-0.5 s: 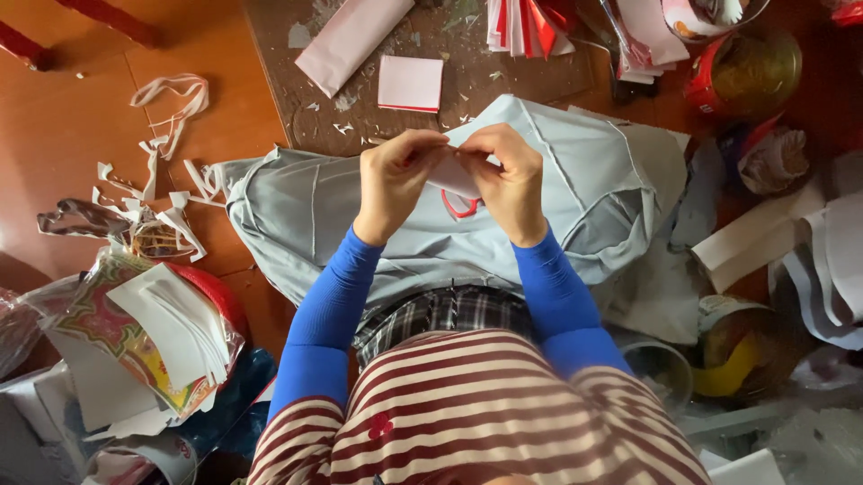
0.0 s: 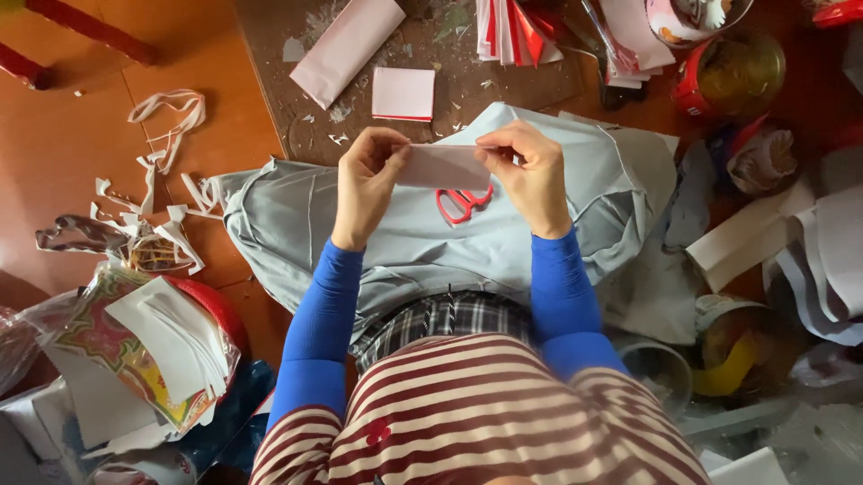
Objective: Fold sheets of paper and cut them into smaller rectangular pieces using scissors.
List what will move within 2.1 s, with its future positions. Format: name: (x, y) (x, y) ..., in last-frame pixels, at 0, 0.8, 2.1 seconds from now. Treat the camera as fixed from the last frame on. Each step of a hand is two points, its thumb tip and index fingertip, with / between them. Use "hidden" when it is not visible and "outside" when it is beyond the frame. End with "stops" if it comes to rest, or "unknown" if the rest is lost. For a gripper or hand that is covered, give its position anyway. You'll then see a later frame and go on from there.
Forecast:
folded pale pink paper sheet: (442, 167) (457, 181) (439, 167)
left hand: (405, 149)/(405, 141) (436, 177)/(445, 164) (432, 163)/(437, 157)
right hand: (477, 151)/(482, 142) (470, 163)/(464, 156) (463, 150)/(467, 144)

